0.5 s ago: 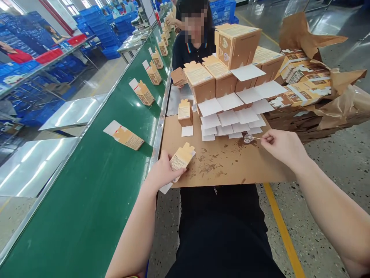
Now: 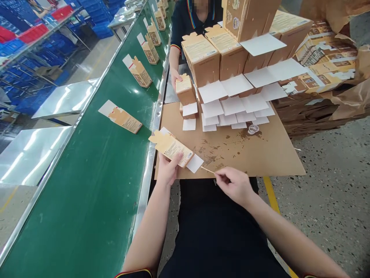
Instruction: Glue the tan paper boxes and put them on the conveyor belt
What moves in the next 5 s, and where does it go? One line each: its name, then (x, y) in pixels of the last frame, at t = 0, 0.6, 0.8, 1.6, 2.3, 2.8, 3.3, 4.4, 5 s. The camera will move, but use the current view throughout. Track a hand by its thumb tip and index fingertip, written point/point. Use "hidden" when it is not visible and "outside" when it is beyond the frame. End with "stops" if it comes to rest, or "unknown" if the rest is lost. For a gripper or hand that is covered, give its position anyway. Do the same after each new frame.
cotton swab: (209, 171) (212, 165) (224, 164) (233, 158) (233, 158) (276, 160) (265, 156) (231, 148) (207, 160)
small tan paper box: (172, 147) (180, 148) (189, 157) (122, 159) (116, 158) (125, 71) stops
small tan paper box: (185, 89) (185, 89) (185, 89) (185, 89) (185, 89) (185, 89) (185, 89) (164, 145) (171, 142)
left hand: (182, 152)/(172, 144) (193, 159)/(173, 149) (201, 167)/(184, 156) (145, 157)/(126, 155) (137, 155)/(114, 154) (136, 140)/(128, 138) (183, 99)/(184, 100) (179, 154)/(170, 145) (186, 153)/(174, 144)
right hand: (219, 173)/(216, 179) (220, 169)/(218, 175) (231, 168)/(230, 174) (239, 162)/(240, 166) (240, 164)/(240, 166) (280, 166)/(282, 170) (272, 165)/(271, 168) (241, 153)/(239, 155) (213, 163)/(212, 169)

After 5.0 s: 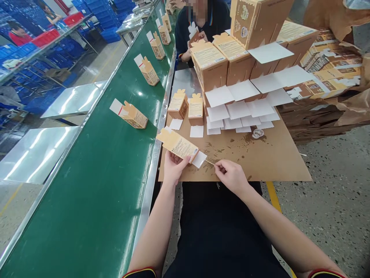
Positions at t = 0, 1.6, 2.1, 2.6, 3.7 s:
cotton swab: (210, 163) (256, 157) (271, 165) (274, 161) (223, 168)
small tan paper box: (179, 145) (146, 85) stops
small tan paper box: hidden (184, 59) (183, 106) hidden (191, 146)
left hand: (191, 156)/(178, 146) (142, 144)/(130, 138) (174, 105)/(173, 109) unknown
right hand: (217, 167)/(216, 172) (265, 164)/(263, 168) (280, 174)/(277, 176) (281, 170)/(281, 172) (234, 171)/(231, 175)

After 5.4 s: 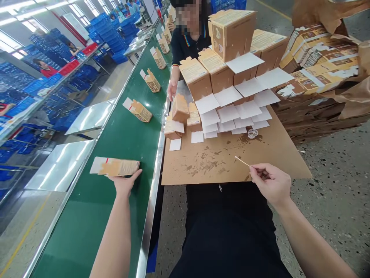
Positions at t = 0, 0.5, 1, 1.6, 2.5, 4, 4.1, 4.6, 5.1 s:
cotton swab: (243, 161) (262, 164) (257, 159) (206, 170) (223, 165) (271, 160) (273, 154) (260, 135) (260, 134)
small tan paper box: (120, 167) (134, 110) stops
small tan paper box: (173, 126) (173, 126) (173, 136) (173, 152) (185, 159) (118, 153) stops
small tan paper box: (174, 135) (174, 135) (174, 135) (174, 135) (174, 135) hidden (163, 125) (181, 148) (181, 148)
left hand: (141, 168)/(115, 166) (122, 171)/(95, 176) unknown
right hand: (250, 168)/(250, 171) (269, 170)/(269, 173) (265, 164)/(265, 167) (213, 174)/(213, 180) (228, 170)/(228, 175) (276, 166)/(279, 170) (279, 159)/(281, 163) (265, 140)/(266, 143) (268, 138)/(267, 141)

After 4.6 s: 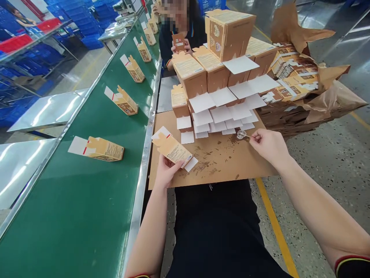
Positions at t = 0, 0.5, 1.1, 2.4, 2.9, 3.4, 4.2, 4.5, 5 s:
cotton swab: (247, 136) (247, 135) (200, 168) (232, 160) (235, 159) (197, 173) (210, 169) (219, 165) (234, 163)
small tan paper box: (172, 148) (172, 149) (174, 148) (117, 127) stops
small tan paper box: hidden hidden (164, 119) (164, 119) (165, 120) (165, 151) (178, 161) (113, 167) (103, 159)
left hand: (183, 160)/(173, 149) (187, 162)/(173, 149) (187, 160)/(173, 150) (110, 180)/(85, 189) (164, 122)/(161, 126) (173, 159)/(166, 153) (189, 172)/(172, 164) (140, 169)/(110, 173) (127, 176)/(103, 174)
right hand: (251, 141)/(251, 143) (254, 139)/(253, 141) (208, 170)/(207, 176) (238, 164)/(238, 168) (241, 163)/(242, 167) (205, 176)/(205, 183) (217, 174)/(218, 180) (224, 169)/(225, 174) (239, 167)/(238, 171)

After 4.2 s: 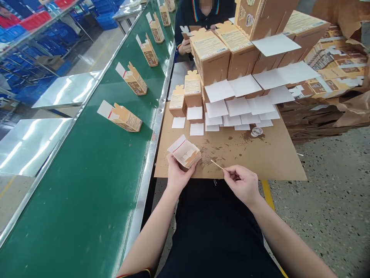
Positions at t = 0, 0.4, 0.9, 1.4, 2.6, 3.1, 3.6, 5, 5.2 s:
cotton swab: (217, 164) (227, 161) (244, 161) (236, 164) (209, 160) (219, 167) (227, 161) (209, 170) (207, 174)
small tan paper box: (186, 153) (122, 151) (151, 63) stops
small tan paper box: (177, 100) (177, 100) (177, 100) (178, 99) (183, 146) (188, 149) hidden (136, 90) (136, 90)
small tan paper box: hidden hidden hidden hidden (175, 115) (175, 115) (175, 115) (183, 142) (184, 142)
left hand: (195, 165)/(179, 155) (148, 156)/(120, 156) (135, 161)/(113, 157) (177, 106)/(171, 107) (193, 158)/(178, 149) (195, 162)/(180, 151) unknown
right hand: (225, 170)/(224, 177) (233, 166)/(233, 172) (249, 166)/(248, 170) (244, 170)/(242, 175) (217, 166)/(215, 172) (227, 172)/(226, 178) (233, 166)/(234, 172) (215, 174)/(215, 182) (214, 177)/(215, 186)

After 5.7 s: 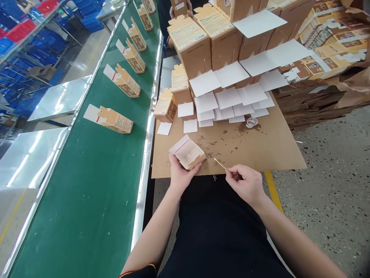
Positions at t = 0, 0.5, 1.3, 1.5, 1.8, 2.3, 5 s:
cotton swab: (221, 164) (226, 163) (233, 157) (231, 157) (235, 159) (206, 164) (269, 133)
small tan paper box: (188, 153) (162, 149) (104, 142) stops
small tan paper box: (165, 106) (165, 106) (165, 106) (165, 105) (163, 139) (174, 141) (114, 131)
small tan paper box: hidden hidden (153, 81) (153, 81) (153, 81) (153, 81) (159, 96)
right hand: (229, 170)/(228, 177) (233, 168)/(233, 175) (239, 163)/(240, 169) (238, 164)/(239, 170) (243, 165)/(243, 171) (213, 168)/(215, 177) (274, 137)/(275, 144)

